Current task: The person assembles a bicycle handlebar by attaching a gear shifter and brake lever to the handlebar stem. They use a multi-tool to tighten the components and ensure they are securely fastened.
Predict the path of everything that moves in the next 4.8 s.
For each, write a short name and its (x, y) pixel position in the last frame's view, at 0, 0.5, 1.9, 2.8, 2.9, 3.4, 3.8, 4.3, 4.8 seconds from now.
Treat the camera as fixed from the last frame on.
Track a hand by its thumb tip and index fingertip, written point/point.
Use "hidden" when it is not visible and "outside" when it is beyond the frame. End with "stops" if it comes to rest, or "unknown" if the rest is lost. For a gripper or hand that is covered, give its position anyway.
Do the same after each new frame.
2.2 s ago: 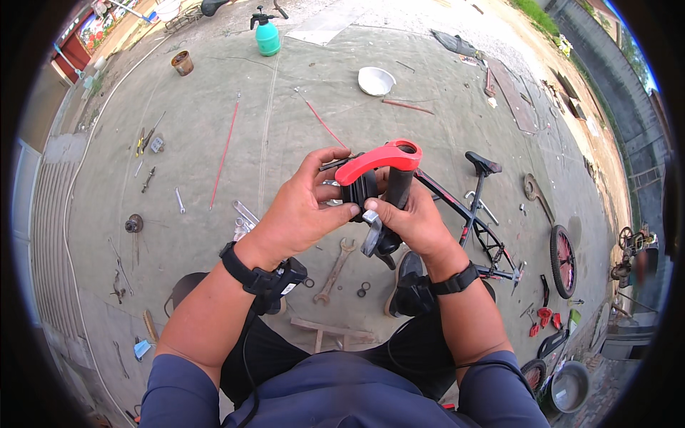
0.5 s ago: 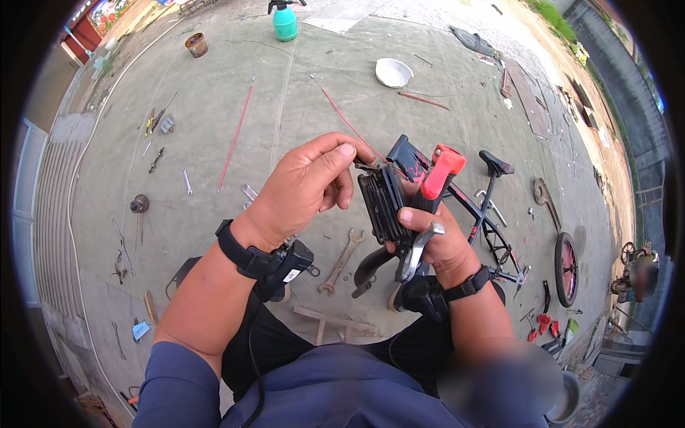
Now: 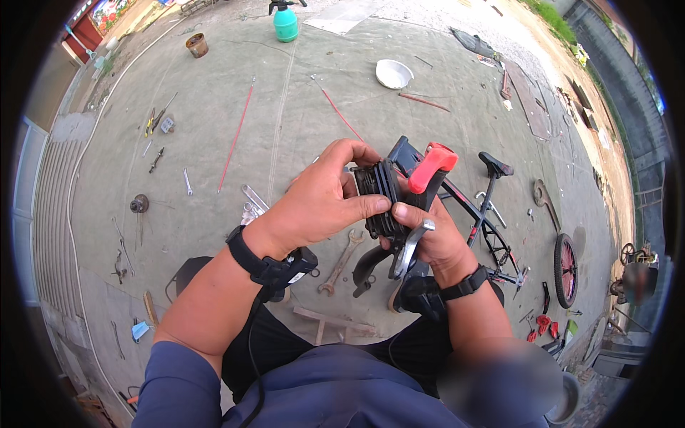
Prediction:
black folding multi-tool: (379, 199) (391, 200) (369, 167) (350, 162) (350, 161) (326, 148) (337, 157) (342, 180) (368, 194)
black handlebar with grip, shifter and brake lever: (409, 228) (419, 229) (403, 252) (394, 251) (395, 251) (401, 235) (408, 231) (421, 200) (424, 201)
red curved bar end: (431, 166) (455, 168) (467, 179) (449, 178) (448, 158) hidden hidden hidden hidden
left hand: (383, 206)/(372, 163) (386, 195)/(398, 175) (384, 188)/(369, 135) (354, 157)/(357, 128) (367, 169)/(355, 120) (353, 146)/(324, 114) (365, 188)/(337, 123) (370, 183)/(349, 149) (395, 233)/(377, 170)
right hand: (393, 208)/(378, 189) (415, 208)/(376, 182) (425, 245)/(387, 252) (407, 246)/(377, 253) (403, 248)/(375, 252) (398, 243)/(376, 233) (397, 230)/(380, 221) (428, 167)/(402, 175) (486, 152)/(411, 169)

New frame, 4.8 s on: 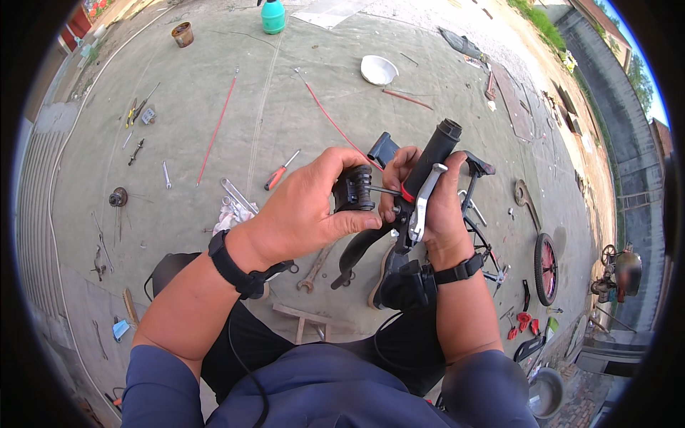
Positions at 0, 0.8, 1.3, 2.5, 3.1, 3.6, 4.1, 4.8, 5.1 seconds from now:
black folding multi-tool: (353, 189) (347, 189) (367, 205) (339, 180) (341, 188) (341, 194) (333, 199) (330, 175) (342, 193)
black handlebar with grip, shifter and brake lever: (410, 198) (406, 181) (403, 184) (386, 187) (391, 184) (391, 184) (385, 190) (382, 189) (391, 184)
left hand: (381, 230)/(363, 165) (368, 218)/(351, 165) (370, 228)/(378, 184) (315, 134)/(358, 156) (319, 138)/(360, 163) (337, 152)/(362, 169) (337, 170)/(354, 177) (314, 133)/(343, 145) (330, 148)/(354, 167)
right hand: (475, 150)/(397, 165) (420, 144)/(398, 145) (398, 148)/(398, 159) (350, 197)/(368, 172) (371, 168)/(378, 160) (370, 174)/(372, 154) (355, 181)/(360, 160) (354, 179)/(362, 163) (371, 161)/(376, 151)

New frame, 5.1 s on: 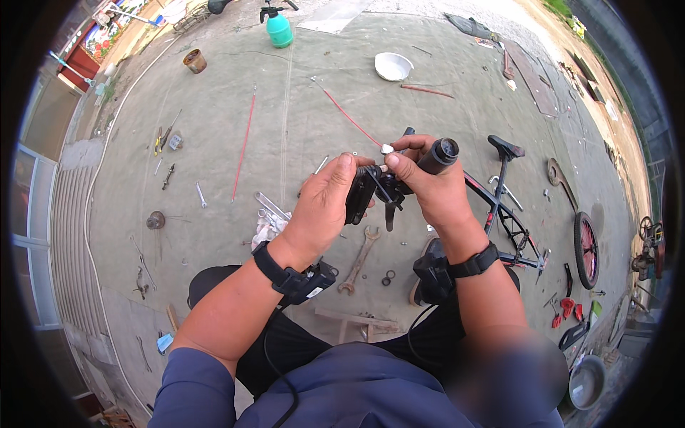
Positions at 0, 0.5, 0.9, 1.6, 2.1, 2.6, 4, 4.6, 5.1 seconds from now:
black folding multi-tool: (362, 194) (359, 197) (364, 199) (364, 226) (387, 203) (393, 207) (405, 195) (412, 194) (397, 183)
black handlebar with grip, shifter and brake lever: (409, 179) (410, 202) (406, 204) (398, 224) (412, 211) (419, 209) (430, 202) (440, 200) (441, 191)
left hand: (343, 152)/(371, 167) (341, 142)/(374, 171) (352, 156)/(371, 171) (378, 187)/(371, 166) (379, 230)/(403, 173) (380, 223)/(391, 179) (387, 196)/(405, 189) (397, 223)/(413, 188) (389, 204)/(389, 187)
right hand: (386, 159)/(391, 149) (379, 202)/(364, 168) (379, 207)/(367, 167) (374, 233)/(355, 194) (409, 191)/(379, 168) (417, 189)/(384, 171) (411, 209)/(390, 159) (440, 189)/(398, 150) (414, 167)/(434, 114)

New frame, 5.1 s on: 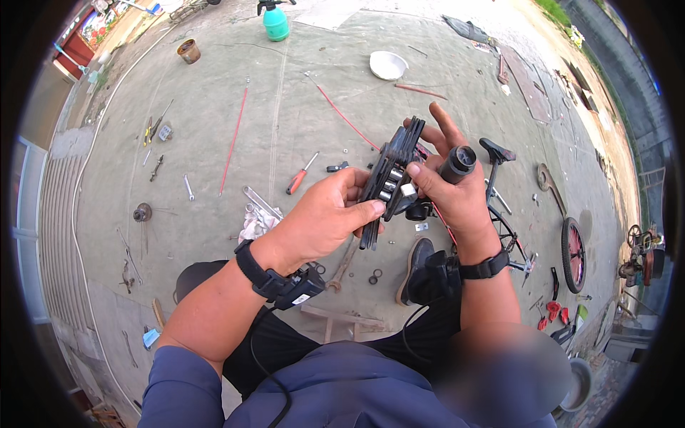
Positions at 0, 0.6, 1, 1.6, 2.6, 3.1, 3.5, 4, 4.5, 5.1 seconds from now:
black folding multi-tool: (390, 182) (387, 185) (383, 167) (393, 170) (391, 180) (382, 188) (380, 191) (366, 211) stops
black handlebar with grip, shifter and brake lever: (435, 192) (431, 197) (425, 200) (419, 201) (421, 197) (415, 202) (414, 205) (401, 215) stops
left hand: (382, 203)/(382, 186) (380, 197)/(384, 188) (377, 190)/(369, 165) (376, 195)/(372, 171) (378, 203)/(377, 156) (379, 213)/(386, 161) (379, 215)/(384, 175) (374, 189)/(367, 172) (363, 179)/(363, 169) (361, 178)/(358, 166)
right hand: (408, 167)/(430, 114) (410, 191)/(397, 167) (402, 167)/(396, 139) (390, 175)/(392, 165) (416, 153)/(392, 158) (402, 159)/(393, 173) (396, 170)/(387, 178) (368, 203)/(364, 192) stops

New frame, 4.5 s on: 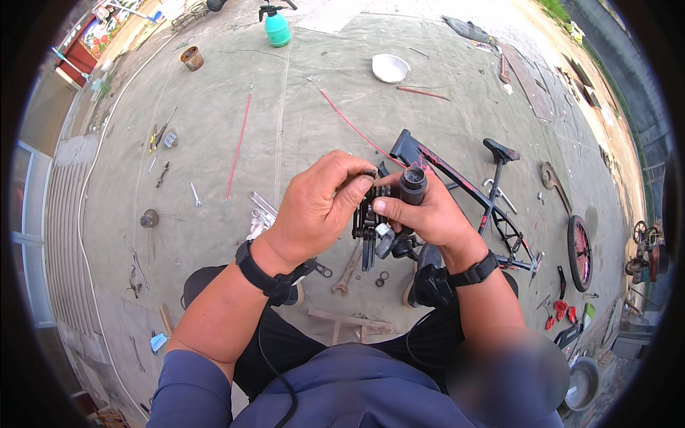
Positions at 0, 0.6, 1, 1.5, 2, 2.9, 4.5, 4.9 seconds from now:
black folding multi-tool: (369, 214) (368, 214) (364, 210) (365, 214) (364, 215) (363, 211) (348, 187) (364, 207)
black handlebar with grip, shifter and brake lever: (406, 217) (405, 217) (401, 228) (399, 229) (402, 228) (398, 224) (430, 198) (442, 189)
left hand: (366, 183)/(366, 173) (364, 182)/(361, 170) (356, 174)/(351, 163) (357, 173)/(353, 163) (352, 171)/(351, 160) (348, 170)/(358, 159) (351, 187)/(355, 174) (363, 180)/(376, 184)
right hand: (372, 205)/(368, 195) (371, 203)/(369, 196) (367, 215)/(366, 203) (365, 218)/(369, 212) (370, 212)/(369, 208) (367, 207)/(368, 201) (436, 140)/(412, 152) (440, 142)/(427, 142)

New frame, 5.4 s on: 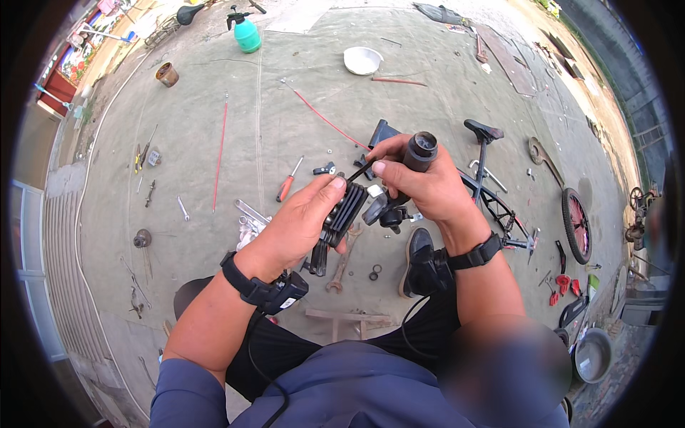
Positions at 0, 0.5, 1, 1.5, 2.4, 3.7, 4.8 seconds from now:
black folding multi-tool: (342, 212) (344, 233) (341, 235) (347, 224) (341, 208) (351, 194) (355, 189)
black handlebar with grip, shifter and brake lever: (404, 187) (395, 200) (392, 209) (400, 193) (403, 190) (398, 179) (392, 172)
left hand: (335, 176)/(354, 191) (348, 189)/(369, 213) (355, 192)/(366, 212) (351, 230)/(365, 205) (328, 185)/(353, 183) (340, 213)/(351, 175) (346, 209)/(353, 169)
right hand: (374, 169)/(371, 161) (370, 200)/(360, 190) (367, 212)/(359, 201) (374, 181)/(369, 176) (388, 147)/(377, 151) (413, 111)/(391, 134) (411, 120)/(399, 139)

